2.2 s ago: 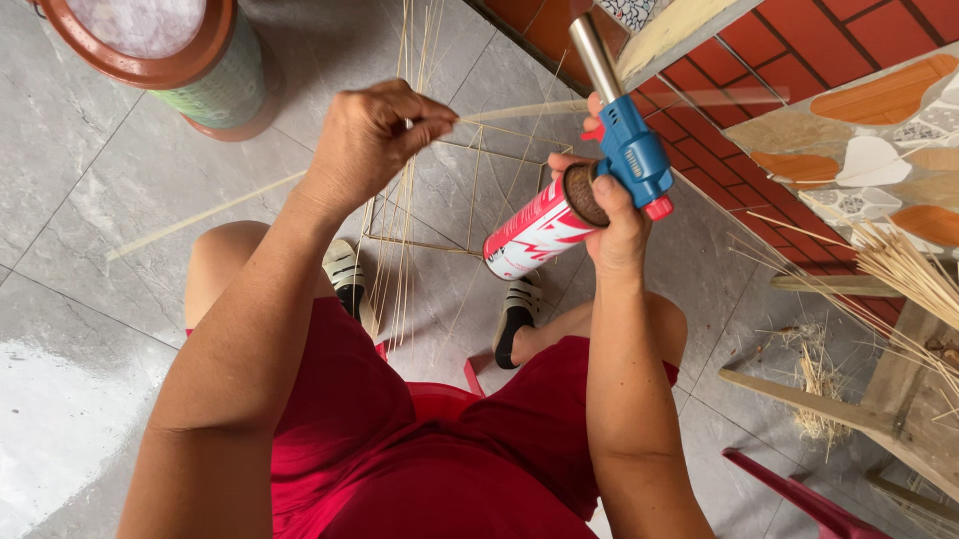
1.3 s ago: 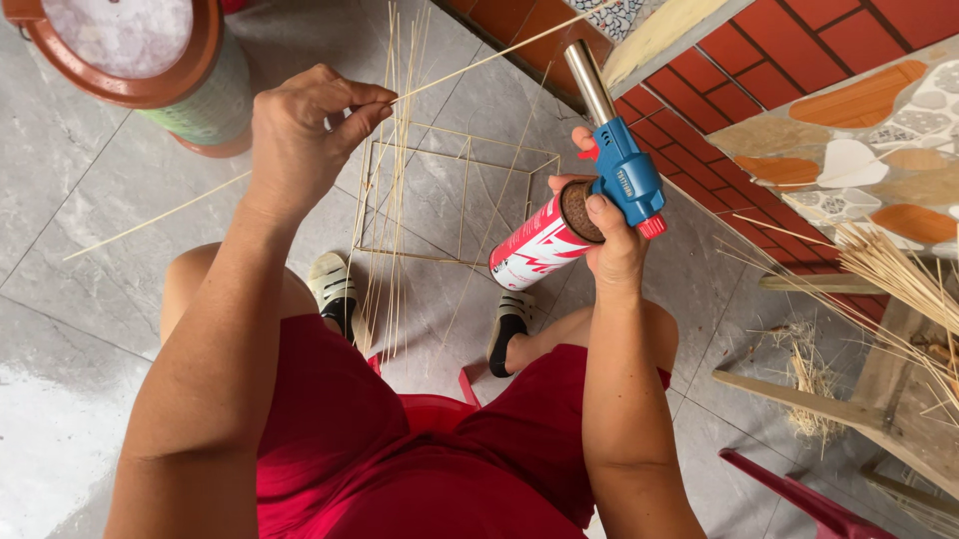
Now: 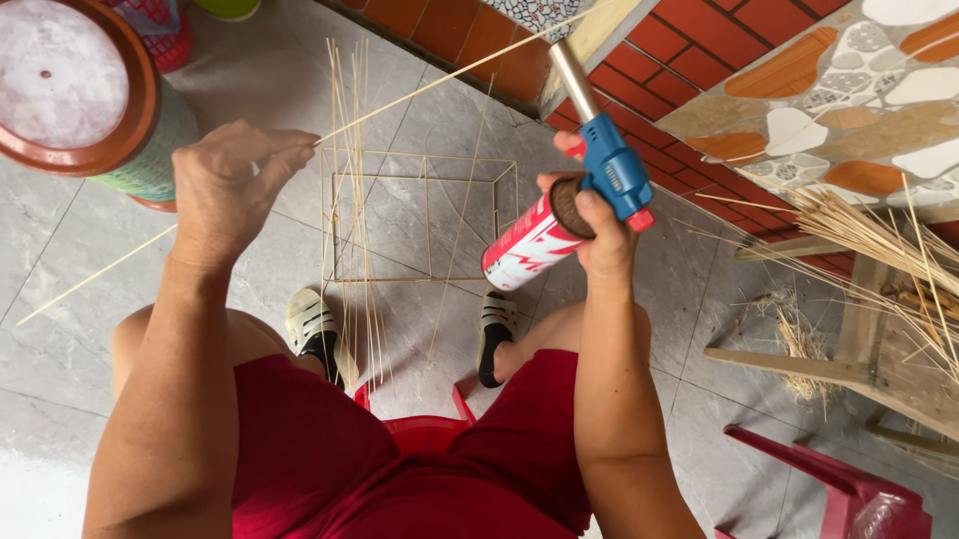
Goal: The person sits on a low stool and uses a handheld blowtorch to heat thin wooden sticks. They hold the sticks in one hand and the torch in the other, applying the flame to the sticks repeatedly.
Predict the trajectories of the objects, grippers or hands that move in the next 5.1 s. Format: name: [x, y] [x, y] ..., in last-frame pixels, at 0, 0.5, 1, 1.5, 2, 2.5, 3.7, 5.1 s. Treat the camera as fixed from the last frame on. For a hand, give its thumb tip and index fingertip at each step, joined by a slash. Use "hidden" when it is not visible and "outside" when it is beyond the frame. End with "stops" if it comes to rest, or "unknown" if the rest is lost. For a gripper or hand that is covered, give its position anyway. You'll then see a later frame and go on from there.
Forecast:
blue blowtorch on red and white gas can: [572, 205] [481, 242] [574, 203] [620, 196] [541, 231] [466, 253] [586, 208] [479, 237]
left hand: [307, 150]/[297, 152] [303, 144]/[298, 134] [303, 150]/[300, 138] [305, 152]/[301, 147] [298, 148]/[295, 143] [322, 137]/[333, 127] [376, 208]/[369, 205] [305, 101]/[305, 88]
right hand: [586, 197]/[583, 140] [482, 237]/[467, 186] [590, 195]/[587, 137] [643, 181]/[641, 132] [552, 226]/[544, 167] [470, 246]/[461, 188] [600, 195]/[603, 152] [483, 230]/[479, 173]

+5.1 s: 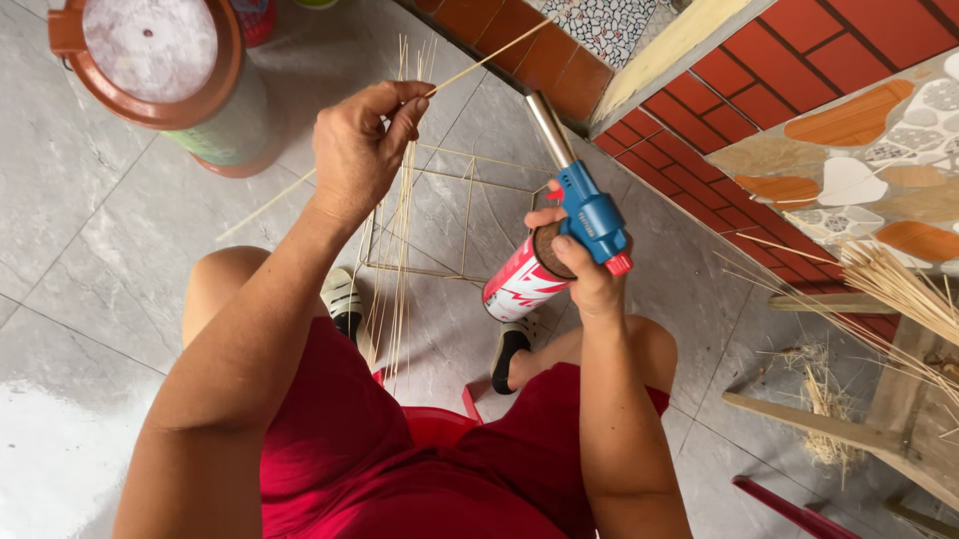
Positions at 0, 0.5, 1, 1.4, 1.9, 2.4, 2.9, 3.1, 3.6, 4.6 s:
blue blowtorch on red and white gas can: [556, 249] [561, 242] [633, 233] [679, 223] [719, 229] [744, 230] [747, 229] [732, 229] [609, 257] [562, 260]
thin wooden stick: [393, 120] [439, 105] [451, 107] [491, 111] [496, 114] [482, 124] [482, 125] [480, 125] [478, 118] [495, 105]
left hand: [425, 100]/[427, 89] [430, 111]/[431, 102] [421, 122]/[421, 109] [419, 129]/[418, 122] [409, 135]/[409, 128] [403, 141]/[400, 139] [402, 142]/[399, 142] [401, 140]/[399, 140] [397, 136]/[392, 141] [409, 127]/[412, 118]
right hand: [564, 243]/[565, 189] [566, 238]/[567, 182] [645, 224]/[649, 170] [698, 213]/[705, 164] [748, 216]/[752, 174] [776, 217]/[781, 178] [780, 216]/[785, 178] [762, 217]/[766, 176] [616, 252]/[612, 201] [572, 256]/[565, 206]

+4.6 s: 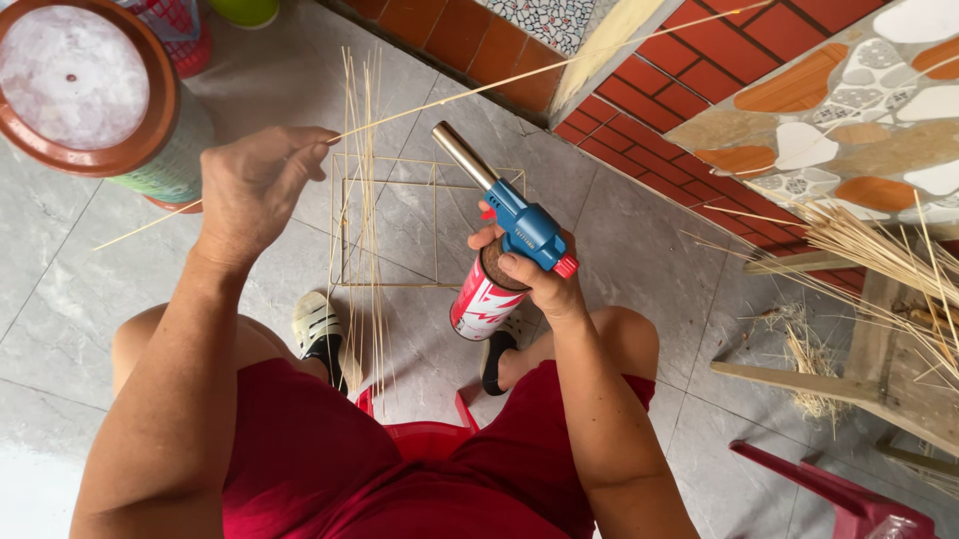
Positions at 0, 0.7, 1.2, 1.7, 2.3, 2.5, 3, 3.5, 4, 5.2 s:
blue blowtorch on red and white gas can: [506, 260] [627, 217] [526, 248] [485, 257] [472, 260] [495, 246] [513, 229] [505, 216] [531, 205] [532, 218]
thin wooden stick: [412, 112] [406, 111] [383, 111] [390, 118] [361, 134] [362, 132] [308, 89] [233, 136] [471, 159] [346, 132]
left hand: [324, 146]/[327, 136] [319, 149]/[323, 143] [338, 140]/[346, 137] [347, 140]/[357, 143] [359, 140]/[352, 138] [358, 141]/[355, 138] [318, 107]/[321, 95] [425, 151]/[435, 137] [421, 173]/[424, 151] [345, 134]/[345, 128]
right hand: [514, 256]/[503, 205] [652, 206]/[653, 154] [533, 239]/[525, 185] [486, 250]/[477, 196] [475, 251]/[466, 201] [494, 240]/[486, 186] [519, 217]/[511, 168] [523, 199]/[497, 144] [550, 185]/[526, 133] [540, 208]/[537, 152]

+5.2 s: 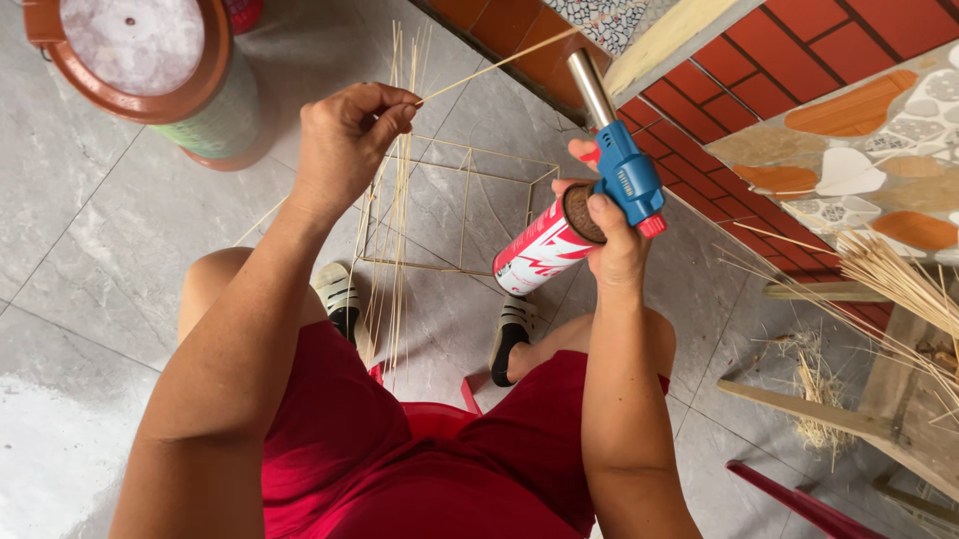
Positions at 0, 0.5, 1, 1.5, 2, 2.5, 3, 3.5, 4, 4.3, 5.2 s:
blue blowtorch on red and white gas can: [586, 211] [659, 203] [694, 211] [547, 250] [670, 220] [644, 224] [554, 239] [545, 214] [587, 194] [551, 227] [561, 223]
thin wooden stick: [412, 105] [427, 114] [439, 114] [420, 109] [419, 120] [419, 121] [417, 114] [475, 139] [510, 148] [399, 118] [405, 117]
left hand: [411, 107]/[412, 101] [415, 120]/[415, 111] [411, 124]/[412, 116] [411, 117]/[410, 110] [412, 125]/[411, 117] [417, 120]/[420, 114] [419, 108]/[424, 108] [457, 145]/[467, 117] [440, 167]/[449, 164] [405, 118]/[412, 113] [409, 115]/[417, 116]
right hand: [597, 201]/[597, 146] [685, 188]/[688, 142] [722, 198]/[724, 149] [552, 245]/[540, 192] [694, 211]/[692, 159] [663, 219]/[661, 161] [558, 231]/[550, 177] [555, 208]/[549, 145] [602, 180]/[600, 126] [556, 222]/[558, 158] [565, 217]/[570, 158]

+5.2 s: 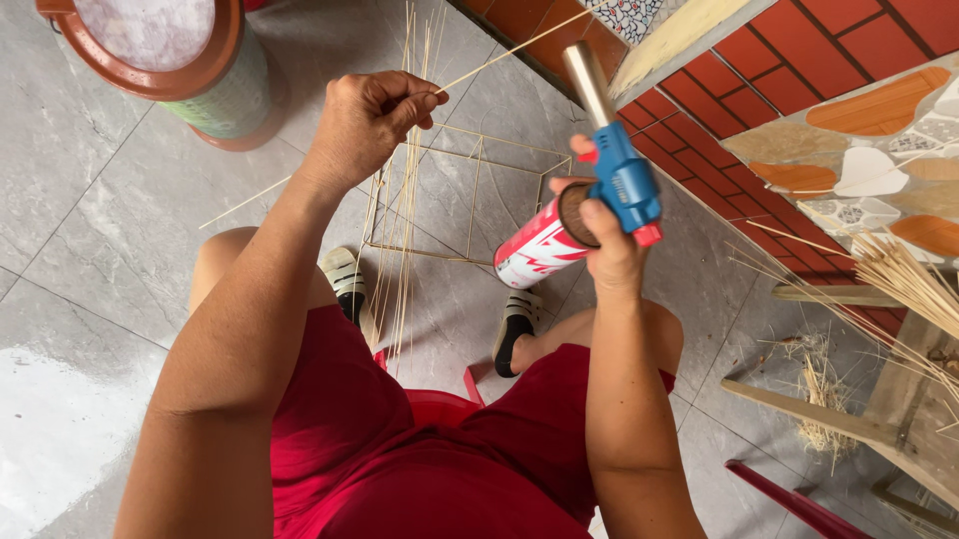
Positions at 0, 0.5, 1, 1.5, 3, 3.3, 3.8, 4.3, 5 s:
blue blowtorch on red and white gas can: [581, 213] [601, 205] [540, 229] [605, 193] [574, 212] [573, 207] [566, 204] [533, 176] [533, 172]
thin wooden stick: [427, 99] [434, 87] [470, 53] [569, 154] [464, 78] hidden hidden hidden hidden
left hand: [431, 97]/[438, 98] [420, 92]/[439, 88] [455, 76]/[464, 76] [510, 176]/[519, 177] [441, 108]/[453, 111] [429, 170]/[429, 174] [503, 216]/[493, 169] [537, 242]/[515, 176] [537, 237]/[512, 166]
right hand: [587, 206]/[594, 147] [614, 194]/[622, 142] [548, 219]/[547, 162] [626, 181]/[626, 126] [584, 205]/[589, 144] [581, 195]/[586, 142] [572, 190]/[574, 140] [583, 191]/[620, 144] [593, 170]/[603, 169]

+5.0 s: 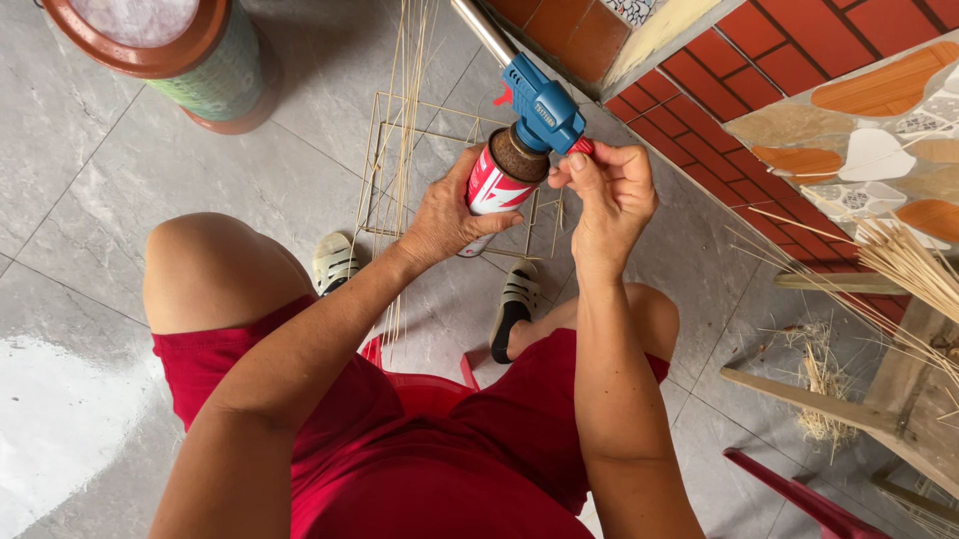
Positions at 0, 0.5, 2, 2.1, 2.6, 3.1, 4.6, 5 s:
blue blowtorch on red and white gas can: [518, 156] [521, 155] [531, 158] [532, 162] [575, 143] [560, 139] [583, 151] [558, 141]
bunch of thin wooden sticks: [400, 159] [400, 159] [400, 159] [400, 159] [400, 159] [400, 159] [405, 53] outside
left hand: [523, 224]/[497, 150] [524, 225]/[501, 149] [524, 229]/[506, 149] [523, 228]/[504, 148] [421, 117]/[387, 83] [423, 197]/[373, 173] [420, 134]/[422, 133] [386, 52]/[395, 53]
right hand: [580, 153]/[590, 153] [577, 163]/[601, 144] [538, 189]/[554, 139] [520, 195]/[540, 140] [541, 166]/[577, 118] [529, 165]/[563, 128] [550, 174]/[585, 138] [527, 162]/[563, 112]

